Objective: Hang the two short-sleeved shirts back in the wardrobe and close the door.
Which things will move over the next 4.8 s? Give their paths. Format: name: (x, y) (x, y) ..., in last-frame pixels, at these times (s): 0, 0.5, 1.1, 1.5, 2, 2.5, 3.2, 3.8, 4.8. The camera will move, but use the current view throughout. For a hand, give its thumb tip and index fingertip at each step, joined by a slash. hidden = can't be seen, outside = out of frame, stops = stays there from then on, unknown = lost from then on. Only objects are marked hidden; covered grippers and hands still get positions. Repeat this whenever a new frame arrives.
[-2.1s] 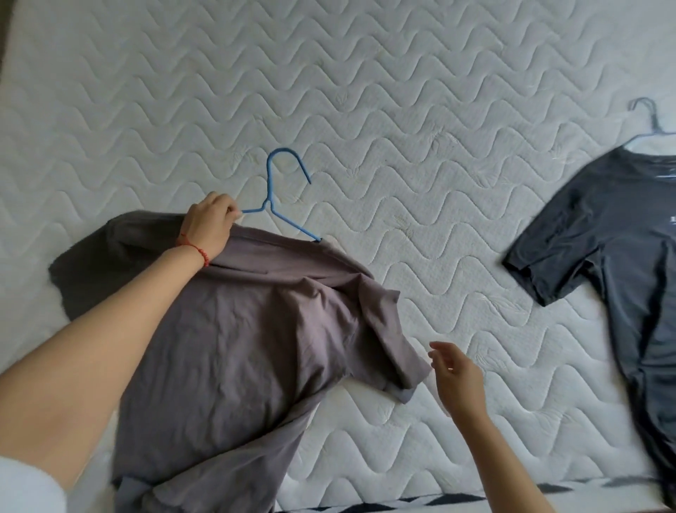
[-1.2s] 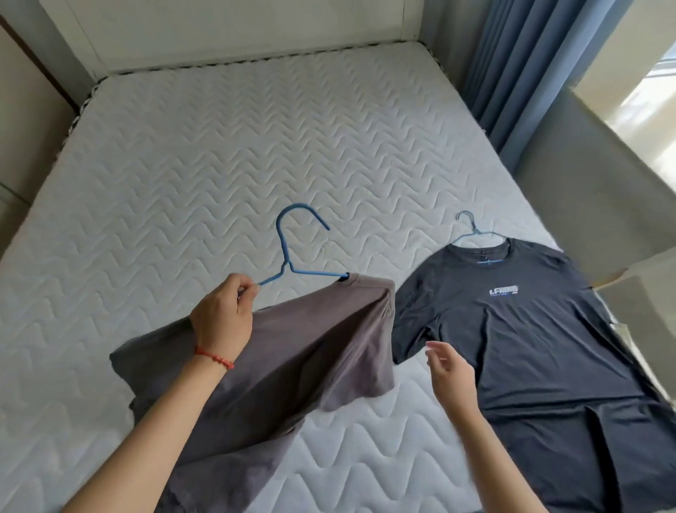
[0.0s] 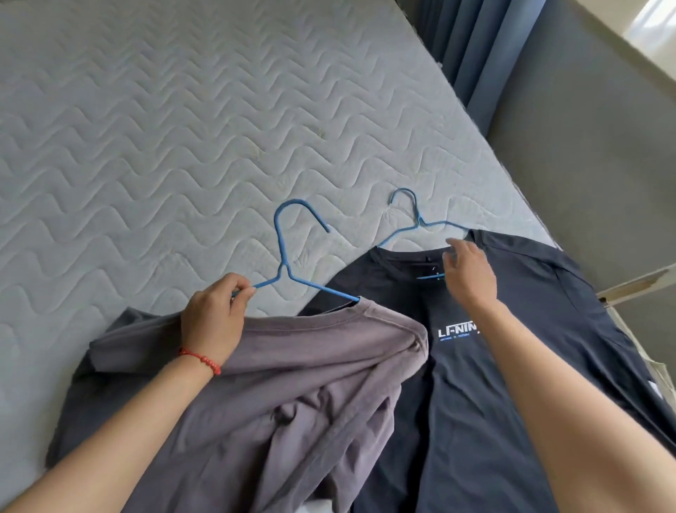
gray-purple T-shirt on blue hanger: (254, 413) (263, 398) (211, 462) outside hidden hidden hidden hidden hidden
black Li-Ning T-shirt on blue hanger: (486, 376) (480, 358) (496, 388) (496, 470) hidden hidden hidden hidden hidden
left hand: (246, 286)/(244, 288) (252, 286)/(245, 292) (218, 321)/(222, 323) outside unknown
right hand: (448, 253)/(449, 239) (453, 237)/(449, 224) (469, 245)/(478, 249) (484, 233)/(496, 225) unknown

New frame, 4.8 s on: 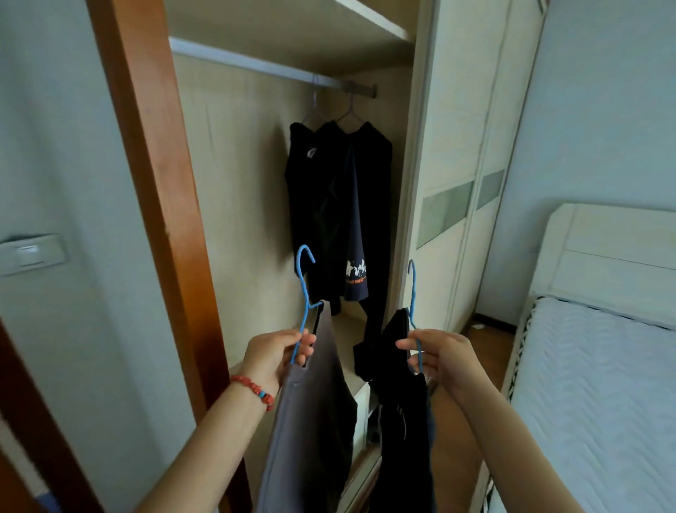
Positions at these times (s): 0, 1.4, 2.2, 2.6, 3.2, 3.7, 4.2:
gray-purple T-shirt on blue hanger: (312, 423) (275, 302) (231, 220) (218, 197) (192, 200) (170, 200) (159, 202)
black Li-Ning T-shirt on blue hanger: (401, 423) (341, 252) (338, 170) (324, 156) (304, 158) (291, 164) (301, 169)
left hand: (299, 337)/(309, 337) (268, 216)/(274, 214) (262, 103)/(271, 108) (252, 82)/(260, 88) (231, 104)/(239, 105) (210, 101)/(219, 106) (202, 101)/(210, 108)
right hand: (414, 332)/(405, 335) (337, 184)/(329, 191) (318, 104)/(315, 106) (299, 85)/(299, 85) (287, 95)/(284, 98) (277, 106)/(274, 108) (285, 109)/(281, 116)

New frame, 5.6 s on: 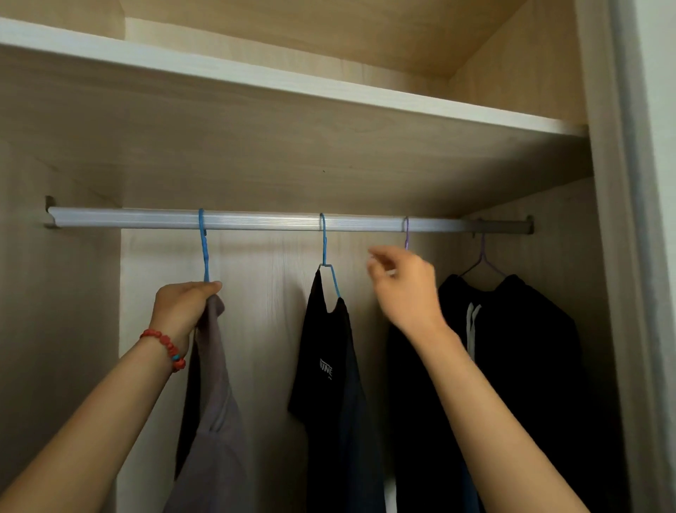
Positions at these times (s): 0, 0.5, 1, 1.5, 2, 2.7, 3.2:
gray-purple T-shirt on blue hanger: (211, 418) (229, 440) (241, 471) (241, 471) (241, 471) hidden hidden
white sliding wardrobe door: (642, 243) (642, 243) outside (633, 309) (240, 434) hidden hidden
left hand: (222, 281)/(222, 291) (232, 292)/(219, 282) (237, 335)/(232, 315) (31, 358)/(62, 304) unknown
right hand: (372, 257)/(366, 248) (605, 315)/(667, 265) (634, 341)/outside (491, 361)/(565, 307) (148, 414)/(262, 338) outside outside

